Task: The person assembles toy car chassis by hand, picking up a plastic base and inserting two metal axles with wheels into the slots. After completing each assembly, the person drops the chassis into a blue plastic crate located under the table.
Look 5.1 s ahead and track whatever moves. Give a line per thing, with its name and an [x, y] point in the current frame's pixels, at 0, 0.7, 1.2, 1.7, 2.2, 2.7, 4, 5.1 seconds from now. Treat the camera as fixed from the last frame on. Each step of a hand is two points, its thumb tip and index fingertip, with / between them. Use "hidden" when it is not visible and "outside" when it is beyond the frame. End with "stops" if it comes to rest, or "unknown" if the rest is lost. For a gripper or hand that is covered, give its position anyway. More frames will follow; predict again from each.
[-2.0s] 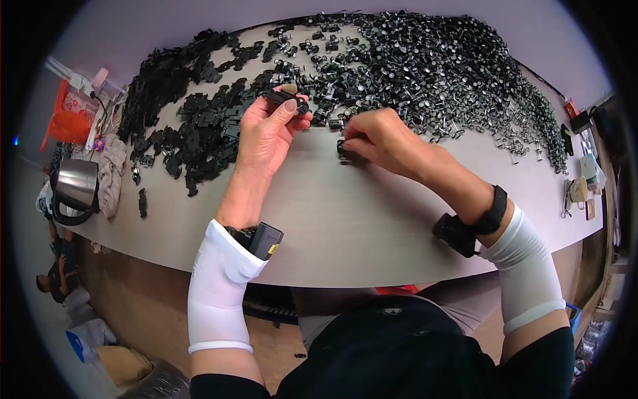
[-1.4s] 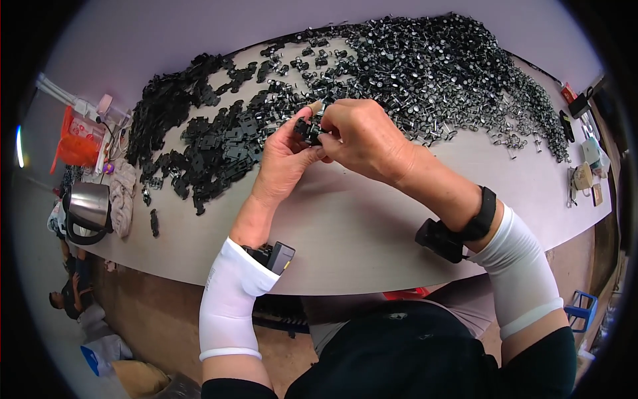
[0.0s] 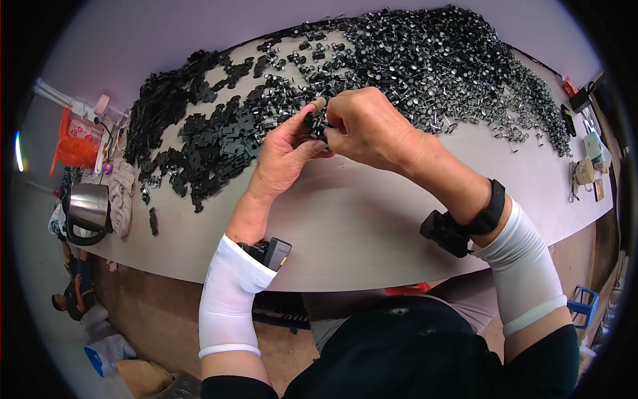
black plastic toy car chassis: [317, 127] [294, 127] [311, 152] [275, 262] hidden hidden hidden hidden
black plastic toy car chassis: hidden hidden hidden hidden [240, 158] [279, 162] [292, 164] [275, 134]
left hand: [324, 142]/[318, 104] [303, 121]/[314, 121] [288, 120]/[319, 124] [207, 151]/[208, 150] [241, 169]/[234, 151] [279, 138]/[287, 126] [277, 150]/[299, 142] [280, 139]/[281, 114]
right hand: [337, 131]/[336, 122] [309, 139]/[317, 123] [328, 157]/[338, 151] [295, 258]/[287, 248] [288, 238]/[276, 233] [350, 134]/[347, 121] [292, 138]/[288, 138] [329, 148]/[332, 145]

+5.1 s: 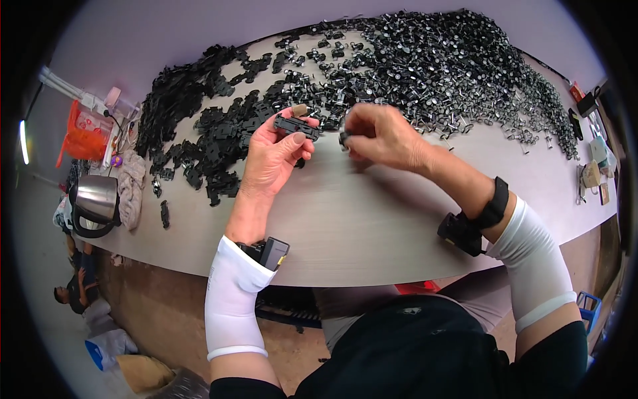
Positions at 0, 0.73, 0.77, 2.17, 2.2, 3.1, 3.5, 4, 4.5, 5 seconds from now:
black plastic toy car chassis: [297, 128] [310, 137] [310, 137] [301, 136] [304, 136] [325, 142] [328, 136] [268, 274] hidden hidden
black plastic toy car chassis: hidden hidden hidden hidden hidden hidden hidden [291, 163] [299, 154] [339, 140]
black gearbox with wheeled axle: [345, 139] [319, 129] [318, 129] hidden hidden hidden hidden hidden hidden hidden
metal axle with wheels: hidden hidden hidden [448, 146] [447, 145] [343, 141] [340, 133] hidden hidden hidden
left hand: [303, 133]/[303, 109] [319, 147]/[313, 110] [320, 147]/[314, 110] [299, 126]/[304, 129] [298, 127]/[305, 129] [319, 132]/[315, 142] [316, 127]/[317, 135] [261, 126]/[260, 130] [291, 156]/[290, 143] [342, 146]/[346, 139]
right hand: [351, 144]/[353, 141] [339, 127]/[340, 125] [336, 129]/[337, 126] [452, 138]/[453, 131] [453, 146]/[453, 138] [346, 153]/[338, 132] [341, 143]/[338, 121] [293, 281]/[289, 265] [405, 114]/[398, 106] [416, 125]/[407, 117]

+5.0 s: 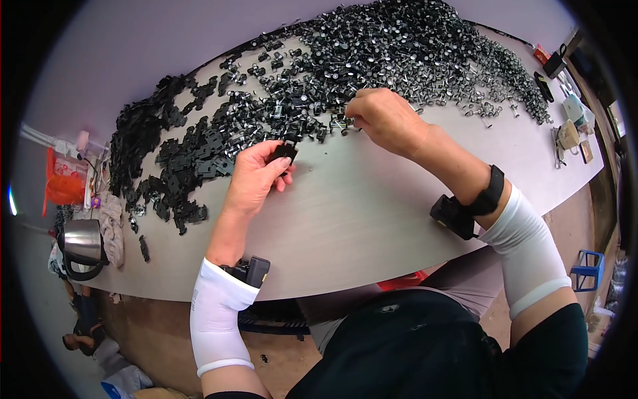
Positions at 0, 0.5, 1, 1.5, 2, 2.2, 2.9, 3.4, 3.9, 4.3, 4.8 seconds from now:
black plastic toy car chassis: [283, 154] [287, 156] [291, 163] [285, 170] [266, 142] [255, 141] [268, 148] [267, 149] [278, 152] [278, 150] [262, 147]
metal axle with wheels: hidden [342, 129] [302, 156] [295, 163] hidden hidden hidden hidden hidden hidden hidden
black gearbox with wheeled axle: hidden hidden hidden hidden hidden hidden [329, 144] [331, 132] [311, 133] [278, 143] [266, 145]
left hand: [288, 158]/[292, 151] [289, 162]/[294, 154] [290, 169]/[295, 165] [287, 174]/[294, 168] [275, 147]/[274, 127] [257, 142]/[258, 126] [275, 152]/[272, 133] [272, 153]/[271, 131] [286, 160]/[282, 125] [286, 159]/[275, 123] [283, 153]/[276, 120]
right hand: [362, 121]/[352, 115] [349, 137]/[345, 122] [313, 161]/[300, 146] [303, 171]/[288, 153] [285, 152]/[285, 130] [306, 109]/[299, 92] [331, 132]/[326, 129] [351, 118]/[338, 116] [321, 133]/[320, 127] [291, 146]/[292, 140] [279, 154]/[288, 150]

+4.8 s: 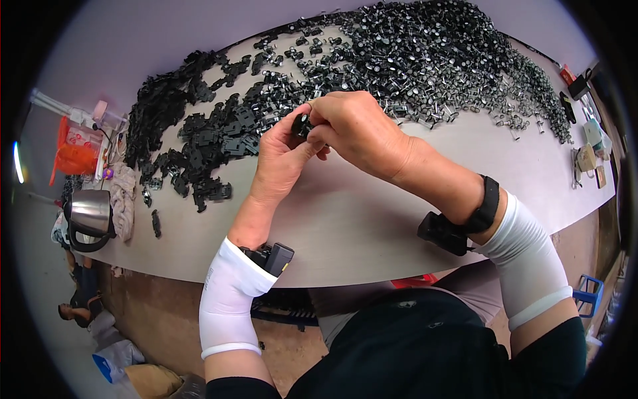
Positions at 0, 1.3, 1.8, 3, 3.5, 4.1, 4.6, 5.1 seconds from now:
black plastic toy car chassis: [302, 128] [307, 125] [306, 123] [331, 166] hidden hidden hidden hidden
black plastic toy car chassis: hidden hidden hidden hidden hidden hidden [254, 150] [293, 126]
black gearbox with wheeled axle: hidden hidden hidden hidden hidden hidden [374, 96] [366, 109]
left hand: [322, 137]/[316, 103] [317, 136]/[306, 96] [321, 134]/[307, 93] [276, 112]/[282, 111] [255, 132]/[255, 129] [265, 146]/[244, 125] [257, 150]/[238, 137] [299, 129]/[298, 121]
right hand: [319, 136]/[328, 134] [325, 122]/[323, 115] [325, 128]/[325, 122] [348, 180]/[355, 168] [343, 140]/[338, 137] [379, 110]/[374, 112] [382, 96]/[376, 91] [375, 114]/[366, 110]

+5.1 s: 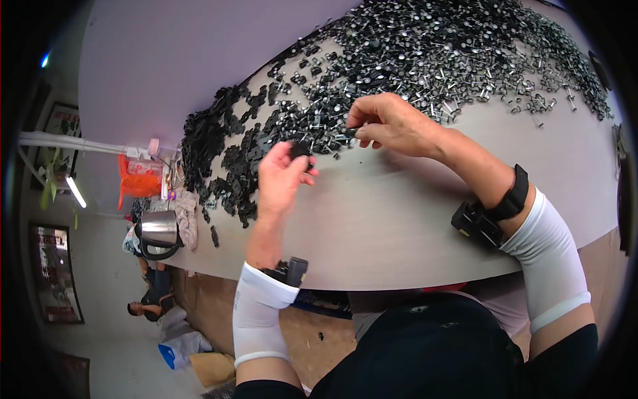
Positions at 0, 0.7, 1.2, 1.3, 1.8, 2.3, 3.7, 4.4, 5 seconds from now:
black plastic toy car chassis: [300, 156] [330, 141] [335, 148] [334, 147] [341, 151] [347, 158] [329, 158] [322, 164] [323, 158]
black gearbox with wheeled axle: [352, 132] [340, 135] [340, 146] [340, 145] hidden hidden hidden hidden [325, 158]
left hand: [305, 157]/[304, 149] [334, 145]/[330, 127] [354, 154]/[333, 121] [354, 154]/[333, 122] [345, 153]/[355, 138] [338, 147]/[348, 153] [348, 167]/[339, 133] [333, 166]/[338, 152] [335, 171]/[338, 155]
right hand: [361, 135]/[354, 132] [351, 125]/[346, 120] [351, 149]/[349, 142] [352, 146]/[349, 139] [356, 151]/[353, 142] [407, 137]/[402, 124] [350, 173]/[355, 170] [341, 177]/[339, 165] [340, 164]/[347, 157]

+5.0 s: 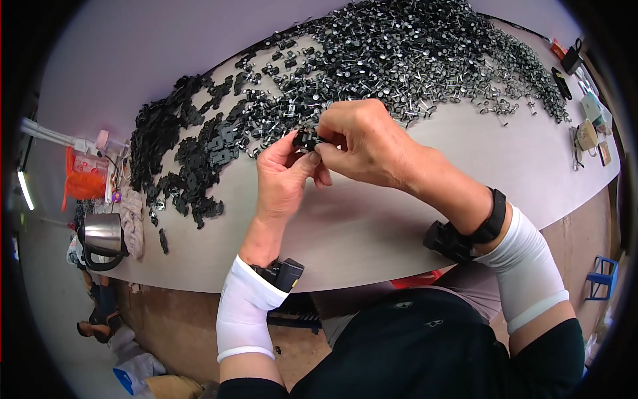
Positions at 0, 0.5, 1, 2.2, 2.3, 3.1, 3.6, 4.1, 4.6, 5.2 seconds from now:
black plastic toy car chassis: [308, 141] [304, 142] [301, 144] [306, 151] [311, 150] [314, 143] [318, 149] [324, 164] [313, 151] [317, 151]
metal axle with wheels: hidden hidden hidden hidden hidden hidden hidden hidden [385, 126] [349, 143]
left hand: [320, 156]/[323, 139] [315, 155]/[307, 119] [319, 159]/[301, 115] [293, 138]/[300, 141] [299, 139]/[305, 141] [324, 155]/[323, 126] [327, 163]/[324, 125] [314, 150]/[326, 154] [297, 138]/[301, 148] [308, 140]/[308, 149]
right hand: [329, 147]/[335, 140] [327, 142]/[331, 136] [322, 154]/[324, 148] [390, 131]/[397, 124] [383, 133]/[389, 123] [327, 144]/[330, 138] [335, 151]/[340, 157] [329, 164]/[334, 139] [398, 131]/[398, 128] [359, 156]/[356, 137]

